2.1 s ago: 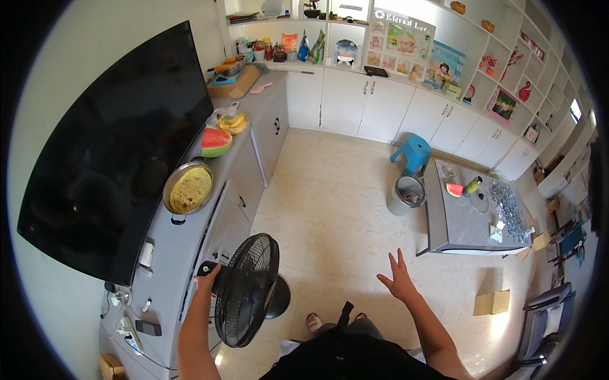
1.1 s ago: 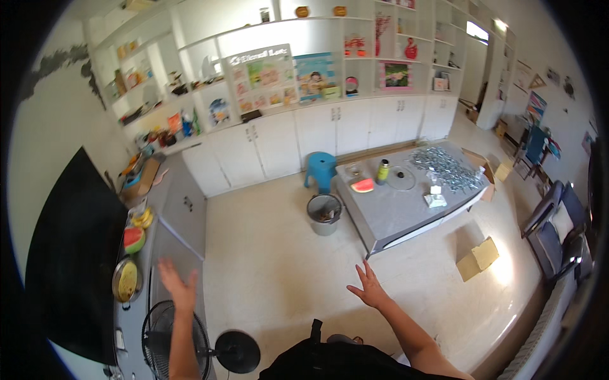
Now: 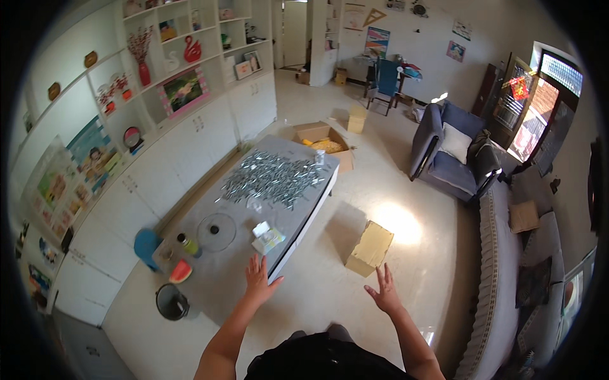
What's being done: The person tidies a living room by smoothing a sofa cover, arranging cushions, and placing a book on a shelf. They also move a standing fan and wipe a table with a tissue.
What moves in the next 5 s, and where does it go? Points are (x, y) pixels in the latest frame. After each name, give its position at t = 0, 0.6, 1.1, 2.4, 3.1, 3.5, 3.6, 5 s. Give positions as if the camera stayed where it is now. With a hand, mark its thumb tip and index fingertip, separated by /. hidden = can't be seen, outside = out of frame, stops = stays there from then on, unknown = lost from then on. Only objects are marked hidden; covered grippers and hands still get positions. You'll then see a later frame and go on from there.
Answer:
left hand: (280, 279)/(261, 258) (292, 224)/(271, 211) (288, 190)/(271, 180) (288, 193)/(272, 187) (296, 190)/(276, 181) (325, 197)/(303, 188) (327, 198)/(305, 189) (305, 221)/(283, 216)
right hand: (364, 288)/(378, 266) (353, 206)/(357, 190) (337, 184)/(341, 172) (342, 181)/(346, 169) (357, 175)/(357, 162) unknown

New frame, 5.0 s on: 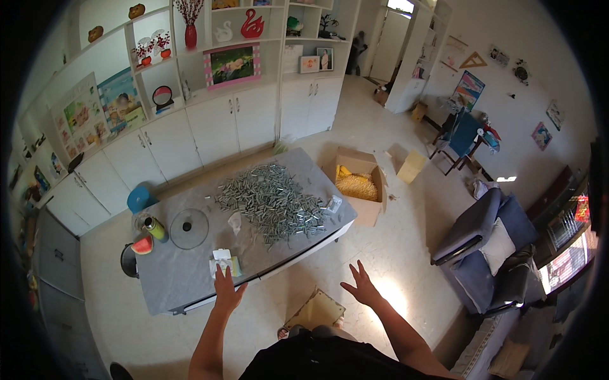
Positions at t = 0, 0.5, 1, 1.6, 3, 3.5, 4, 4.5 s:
left hand: (247, 286)/(227, 267) (257, 291)/(233, 279) (253, 297)/(228, 288) (213, 273)/(196, 261) (210, 247)/(194, 241) (218, 265)/(201, 262) (216, 256)/(205, 251) (222, 248)/(219, 246)
right hand: (342, 285)/(351, 265) (347, 263)/(349, 245) unknown

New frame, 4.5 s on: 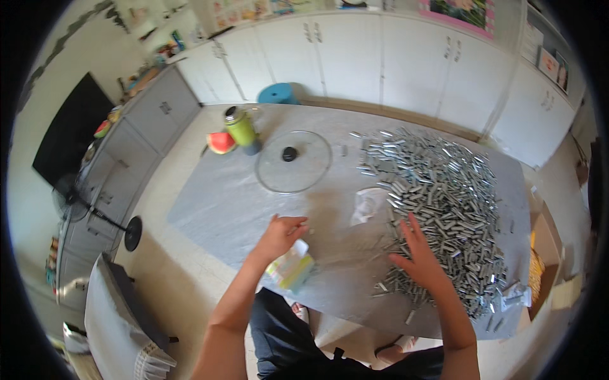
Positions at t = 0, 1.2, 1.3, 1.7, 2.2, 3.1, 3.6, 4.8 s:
pack of wet wipes: (290, 268) (288, 250) (288, 250) (287, 247) (236, 215) (230, 214) stops
crumpled white tissue: (368, 204) (368, 204) (368, 204) (368, 204) (368, 204) (368, 204) (367, 204) (215, 245)
left hand: (306, 229)/(306, 221) (316, 271)/(295, 245) (316, 270)/(296, 247) (310, 267)/(293, 245) (245, 231)/(236, 212) (290, 221)/(294, 215) (353, 206)/(357, 196) (224, 244)/(222, 243)
right hand: (393, 256)/(403, 222) (385, 323)/(400, 292) (375, 317)/(389, 287) (369, 302)/(380, 273) (374, 286)/(381, 263) (375, 283)/(378, 266) (375, 282)/(378, 265) (380, 285)/(380, 270)

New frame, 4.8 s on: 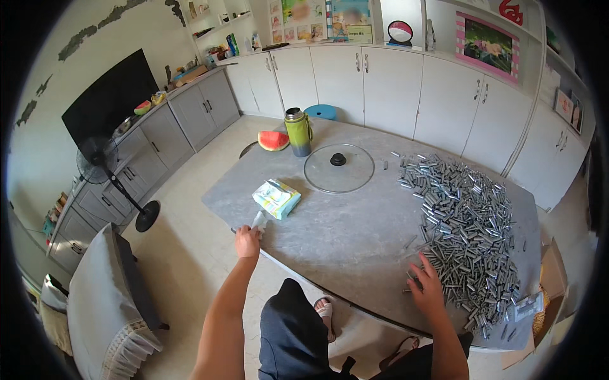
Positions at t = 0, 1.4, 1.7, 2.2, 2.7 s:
crumpled white tissue: (259, 223) (209, 283) stops
left hand: (258, 232)/(256, 231) (440, 117)/(437, 105) (414, 108)/(412, 97) (408, 280)/(415, 258) (448, 342)/(462, 309)
right hand: (412, 281)/(413, 266) (439, 297)/(440, 282) (434, 306)/(437, 289) (484, 324)/(502, 316) (504, 324)/(517, 330)

